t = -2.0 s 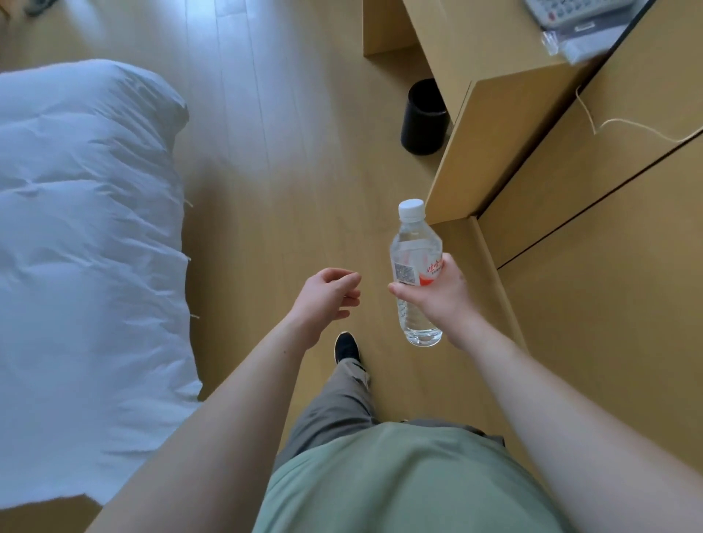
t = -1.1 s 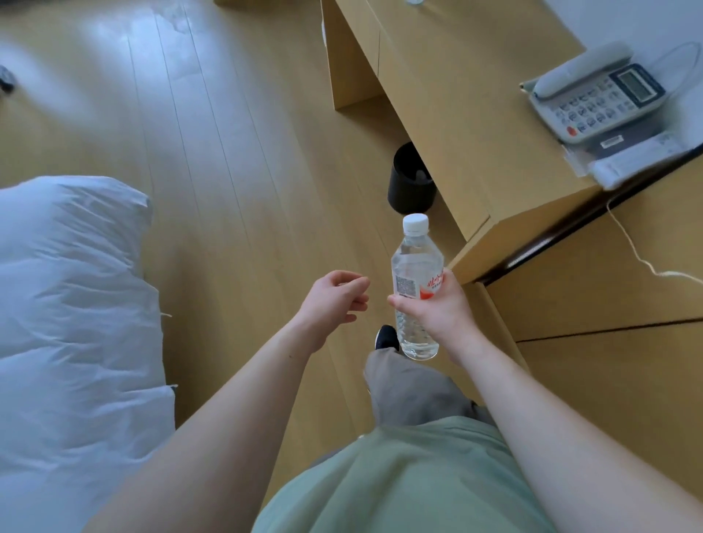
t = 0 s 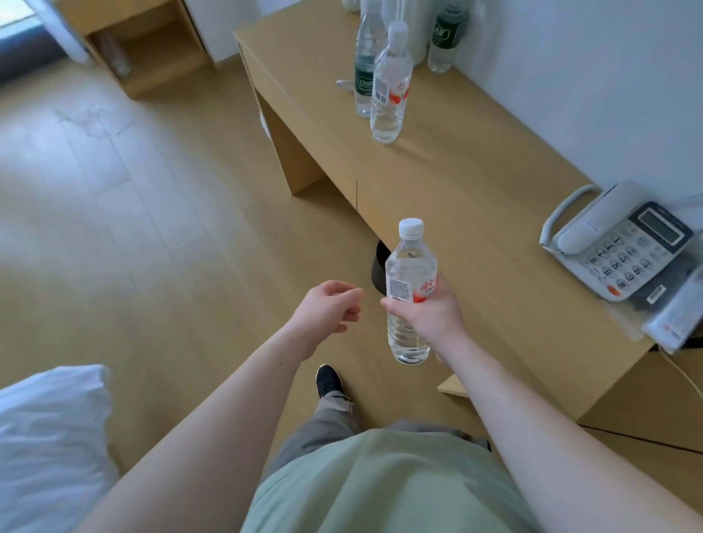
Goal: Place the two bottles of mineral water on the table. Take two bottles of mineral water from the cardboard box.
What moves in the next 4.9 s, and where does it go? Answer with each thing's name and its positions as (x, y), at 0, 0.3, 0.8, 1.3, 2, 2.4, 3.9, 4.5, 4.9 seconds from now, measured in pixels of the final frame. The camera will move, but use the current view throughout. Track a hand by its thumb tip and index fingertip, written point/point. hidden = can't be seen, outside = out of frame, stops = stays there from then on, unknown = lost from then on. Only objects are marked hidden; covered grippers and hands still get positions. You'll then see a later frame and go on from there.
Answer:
clear water bottle with red and white label: (410, 292) (383, 237) (392, 151) (423, 87) (417, 76) (414, 75) (421, 99) hidden hidden
left hand: (360, 288)/(359, 290) (343, 248)/(344, 252) (360, 174)/(360, 178) (384, 124)/(383, 131) (376, 118)/(375, 128) (378, 127)/(376, 135) (476, 266)/(470, 270) (575, 527)/(558, 518) outside
right hand: (381, 301)/(401, 279) (362, 250)/(385, 237) (372, 174)/(397, 166) (397, 118)/(425, 109) (391, 116)/(420, 111) (389, 117)/(419, 107) (503, 284)/(522, 304) outside outside

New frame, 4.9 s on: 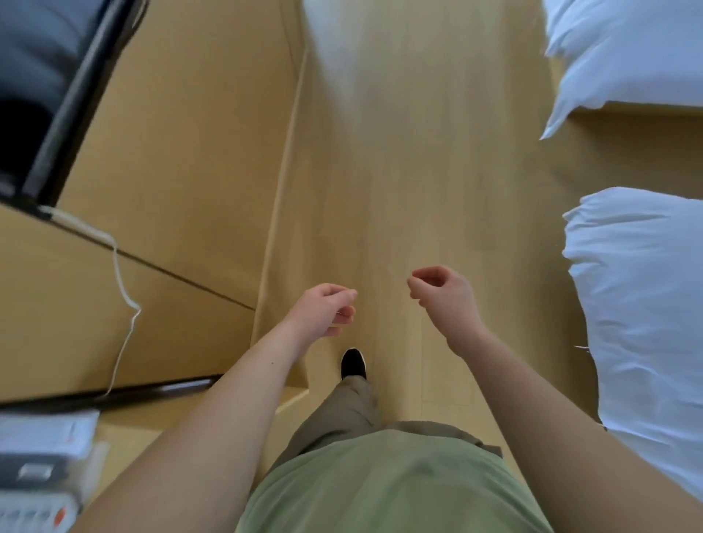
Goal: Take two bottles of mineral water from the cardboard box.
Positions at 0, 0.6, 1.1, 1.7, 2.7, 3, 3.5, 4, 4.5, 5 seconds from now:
left hand: (352, 291)/(353, 298) (411, 146)/(407, 157) (466, 38)/(463, 51) outside outside outside outside outside outside outside
right hand: (412, 279)/(411, 275) (466, 147)/(467, 146) (510, 44)/(509, 42) outside outside outside outside outside outside outside

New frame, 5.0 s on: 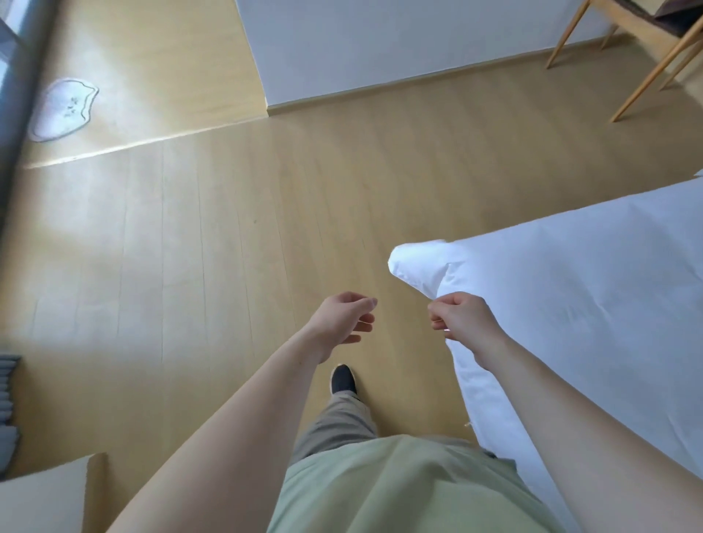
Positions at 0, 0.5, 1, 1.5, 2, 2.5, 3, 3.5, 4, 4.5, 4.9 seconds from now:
left hand: (374, 300)/(373, 306) (329, 190)/(330, 197) (350, 83)/(351, 90) (376, 31)/(376, 39) outside outside outside outside outside outside outside
right hand: (434, 311)/(431, 314) (386, 196)/(384, 198) (390, 97)/(388, 99) (409, 45)/(410, 50) outside outside outside outside outside outside outside

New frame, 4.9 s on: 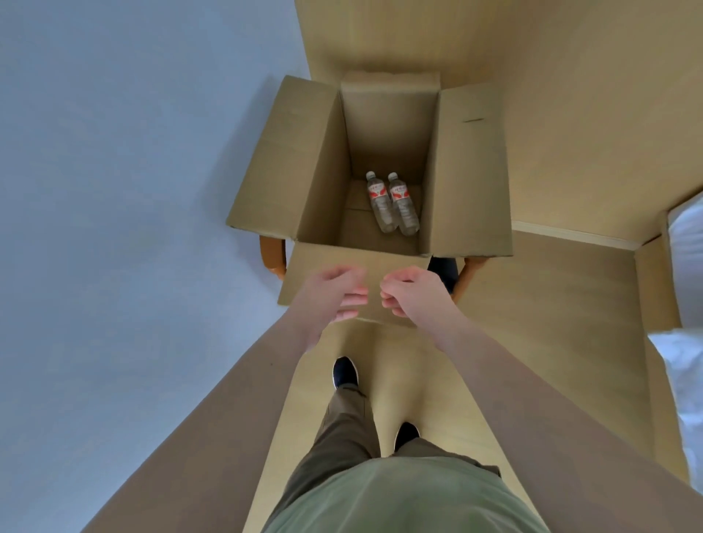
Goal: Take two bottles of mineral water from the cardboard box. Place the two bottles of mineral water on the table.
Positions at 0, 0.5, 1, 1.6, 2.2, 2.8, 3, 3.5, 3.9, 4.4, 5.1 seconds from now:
clear water bottle with red and white label: (380, 202) (380, 202) (380, 202) (380, 202) (380, 202) (375, 202) (375, 202) (379, 194) (380, 185) (375, 164) (384, 179)
left hand: (362, 268)/(363, 271) (349, 192)/(352, 198) (363, 174)/(361, 173) (364, 188)/(363, 188) (357, 190)/(354, 190) (354, 194)/(353, 202) (353, 191)/(352, 203) (353, 179)/(357, 187) (358, 170)/(356, 184) (348, 152)/(347, 167) (350, 162)/(356, 175)
right hand: (387, 287)/(381, 285) (381, 209)/(383, 209) (392, 187)/(396, 185) (391, 190)/(400, 191) (370, 191)/(387, 193) (365, 208)/(384, 200) (366, 207)/(385, 200) (365, 196)/(388, 192) (366, 187)/(390, 181) (358, 168)/(382, 157) (360, 171)/(391, 171)

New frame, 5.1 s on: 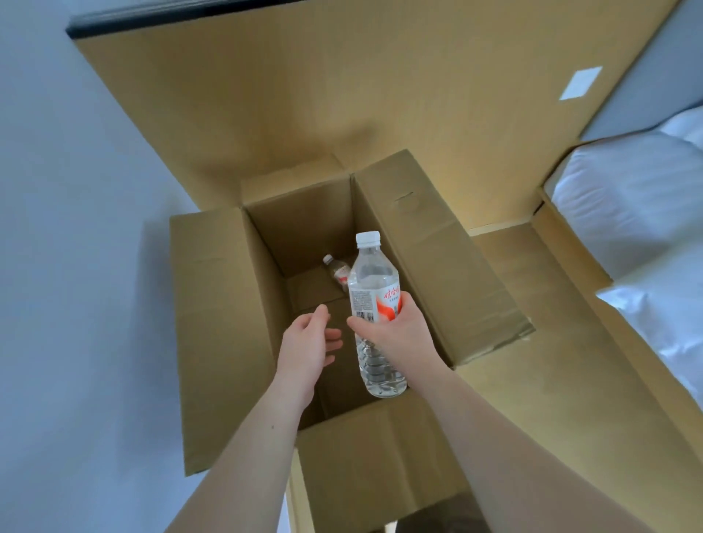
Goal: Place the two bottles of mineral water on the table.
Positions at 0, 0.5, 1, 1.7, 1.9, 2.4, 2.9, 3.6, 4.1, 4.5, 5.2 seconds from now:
clear water bottle with red and white label: (376, 314) (487, 352) outside outside outside hidden hidden hidden hidden hidden hidden
left hand: (319, 306)/(328, 313) (411, 316)/(416, 325) (668, 453)/(656, 463) outside outside outside unknown
right hand: (346, 319)/(374, 298) (453, 353)/(484, 336) outside outside outside unknown

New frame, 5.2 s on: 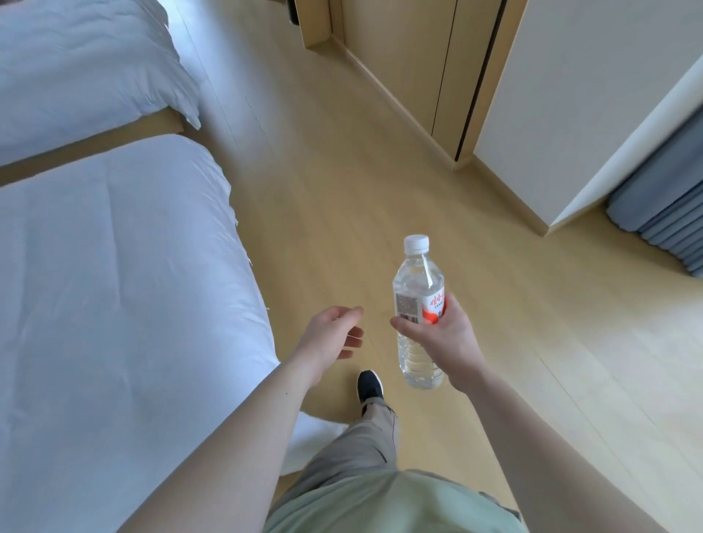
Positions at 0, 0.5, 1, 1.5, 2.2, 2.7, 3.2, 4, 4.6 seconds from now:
clear water bottle with red and white label: (420, 312) (397, 182) (389, 101) (384, 50) (351, 2) outside outside outside outside
left hand: (358, 307)/(361, 315) (344, 188)/(348, 198) (337, 115)/(338, 124) (342, 56)/(344, 66) (315, 6)/(319, 17) outside/(302, 2) outside outside outside
right hand: (393, 322)/(414, 301) (373, 188)/(392, 176) (372, 106)/(384, 101) (371, 54)/(380, 51) (339, 5)/(349, 4) outside outside outside outside

